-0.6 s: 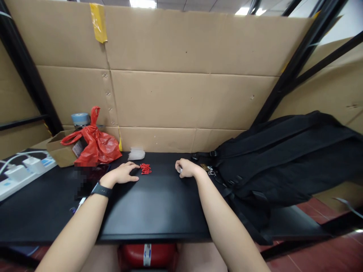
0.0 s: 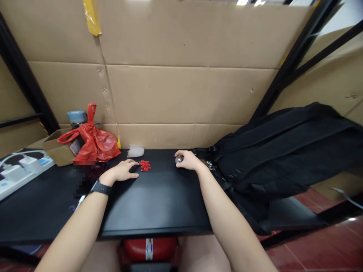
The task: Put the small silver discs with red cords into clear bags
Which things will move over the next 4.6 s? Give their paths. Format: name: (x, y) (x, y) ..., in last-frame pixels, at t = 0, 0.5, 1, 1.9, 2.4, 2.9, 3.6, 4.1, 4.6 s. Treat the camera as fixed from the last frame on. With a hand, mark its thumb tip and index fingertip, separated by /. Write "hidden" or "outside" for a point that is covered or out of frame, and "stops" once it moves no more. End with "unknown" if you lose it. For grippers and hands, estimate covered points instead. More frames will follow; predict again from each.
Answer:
small silver disc: hidden hidden hidden (176, 159) (176, 158) (175, 158) (154, 161) stops
left hand: (151, 175)/(153, 164) (151, 174)/(151, 164) (152, 175)/(149, 163) (153, 175)/(150, 163) (155, 173)/(154, 171) (158, 170)/(157, 171) (164, 161)/(165, 163) stops
right hand: (190, 164)/(187, 157) (190, 161)/(191, 151) (186, 163)/(189, 153) (186, 161)/(195, 156) (186, 158)/(188, 152) (188, 157)/(189, 150) (165, 167)/(169, 155) (164, 168)/(168, 155) (167, 161)/(168, 162)

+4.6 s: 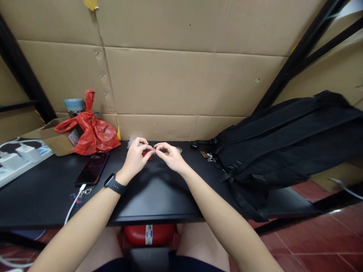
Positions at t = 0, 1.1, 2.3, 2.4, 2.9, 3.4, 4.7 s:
small silver disc: (155, 150) (163, 166) (164, 169) stops
small silver disc: hidden hidden (176, 151) (176, 151) (163, 149) (154, 149) (158, 153)
short red cord: (155, 150) (163, 163) (164, 168) stops
left hand: (165, 150)/(166, 151) (162, 165)/(164, 156) (164, 155)/(164, 156) (165, 155)/(165, 155) (167, 153)/(166, 150) (165, 151)/(164, 145) (171, 157)/(168, 147)
right hand: (168, 151)/(169, 153) (176, 162)/(178, 162) (188, 151)/(189, 147) (189, 150)/(190, 146) (175, 153)/(177, 145) (168, 157)/(171, 144) (171, 149)/(172, 153)

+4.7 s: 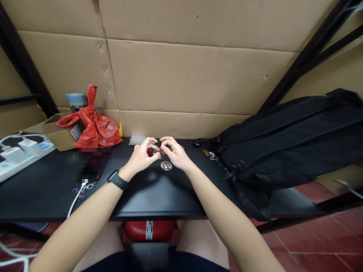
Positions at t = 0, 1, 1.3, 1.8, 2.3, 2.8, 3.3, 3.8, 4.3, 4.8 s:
small silver disc: (166, 165) (161, 150) (159, 151) (158, 152) (158, 152) (163, 154) (165, 152) (172, 146) (173, 149) (175, 152)
small silver disc: (160, 150) (156, 150) (157, 151) (157, 152) (157, 152) (161, 154) (163, 152) (171, 146) (171, 149) (174, 152)
small clear plastic bag: hidden hidden hidden hidden hidden hidden (137, 137) (161, 162) (165, 164) (169, 164)
short red cord: (166, 164) (163, 151) (160, 151) (162, 152) (164, 153) (166, 155) (167, 153) (176, 147) (175, 150) (178, 152)
left hand: (173, 153)/(170, 144) (167, 150)/(165, 144) (169, 151)/(167, 144) (168, 151)/(167, 145) (145, 149)/(148, 144) (146, 152)/(151, 145) (146, 139)/(151, 137) (174, 160)/(178, 159) (177, 164)/(176, 163) (178, 167)/(183, 167)
right hand: (173, 146)/(174, 150) (175, 148)/(176, 148) (172, 148)/(174, 149) (171, 150)/(169, 146) (172, 159)/(169, 143) (178, 160)/(171, 149) (179, 158)/(173, 148) (186, 153)/(182, 143) (186, 153)/(182, 144) (187, 158)/(183, 149)

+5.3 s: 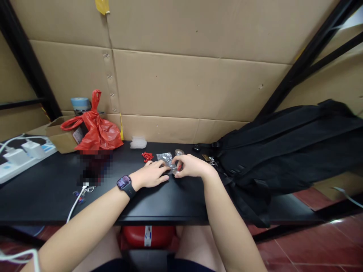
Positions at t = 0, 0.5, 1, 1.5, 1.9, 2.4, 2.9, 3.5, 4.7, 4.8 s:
small silver disc: (176, 166) (174, 163) (171, 160) (167, 159) (167, 158) (166, 157) (169, 157) (169, 157) (166, 160) (165, 158)
small silver disc: (175, 166) (172, 163) (169, 160) (166, 159) (165, 158) (165, 157) (168, 157) (168, 157) (165, 160) (164, 158)
short red cord: (179, 167) (175, 163) (172, 161) hidden hidden hidden hidden hidden hidden hidden
left hand: (181, 177)/(184, 169) (179, 181)/(185, 173) (179, 179)/(185, 173) (176, 176)/(179, 174) (178, 171)/(179, 162) (173, 165)/(174, 164) (177, 160)/(177, 159) (176, 164)/(179, 154) (173, 159)/(176, 158) (169, 153)/(173, 152)
right hand: (189, 177)/(185, 166) (186, 172)/(182, 163) (185, 166)/(179, 158) (181, 162)/(182, 159) (187, 161)/(185, 163) (184, 161)/(184, 161) (185, 158)/(187, 162) (185, 163)/(179, 158) (182, 164)/(177, 160) (181, 161)/(177, 158)

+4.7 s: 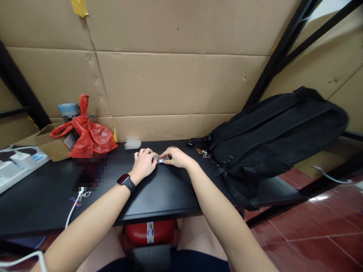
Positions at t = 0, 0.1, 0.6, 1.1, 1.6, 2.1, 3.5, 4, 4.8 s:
small silver disc: (161, 159) (160, 157) (147, 146) (149, 144) stops
small silver disc: (160, 159) (159, 157) (146, 146) (148, 144) stops
small silver disc: hidden hidden (174, 151) (174, 151) (174, 151) (168, 146) (150, 150) (154, 150) (153, 160)
small clear plastic bag: (161, 159) (159, 157) (145, 146) (149, 143) stops
left hand: (168, 157)/(171, 157) (163, 152)/(167, 151) (140, 145)/(143, 142) (155, 160)/(156, 160) (158, 159)/(159, 161) (162, 154)/(162, 155) (163, 151)/(159, 145) (165, 151)/(160, 146) (166, 158)/(165, 154)
right hand: (177, 162)/(172, 158) (177, 159)/(172, 156) (170, 151)/(162, 146) (180, 150)/(177, 145) (185, 151)/(183, 145) (180, 149)/(178, 142) (162, 156)/(166, 149) (166, 150)/(165, 152) (169, 156)/(168, 158)

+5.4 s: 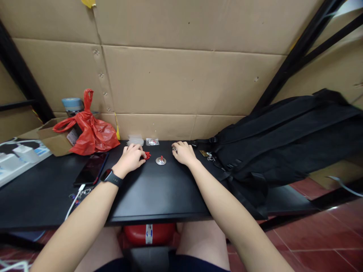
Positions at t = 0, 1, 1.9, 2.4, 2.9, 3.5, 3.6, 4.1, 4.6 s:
small silver disc: (161, 161) (161, 161) (161, 161) (161, 161) (161, 161) (160, 160) (158, 155) stops
small silver disc: hidden (176, 145) (154, 148) (157, 148) (156, 155) (153, 153) (153, 151) (155, 153) (155, 154)
left hand: (158, 160)/(159, 159) (165, 153)/(166, 154) (166, 149)/(168, 148) (167, 149)/(167, 148) (172, 156)/(172, 153) (163, 151)/(165, 153) (163, 150)/(165, 152) (167, 152)/(167, 153) (167, 153)/(168, 154)
right hand: (186, 150)/(185, 147) (187, 147)/(188, 142) (166, 156)/(168, 143) (170, 148)/(170, 151) (172, 149)/(172, 153) (174, 157)/(174, 158) (173, 153)/(174, 154) (170, 151)/(171, 150) (168, 160)/(167, 149)

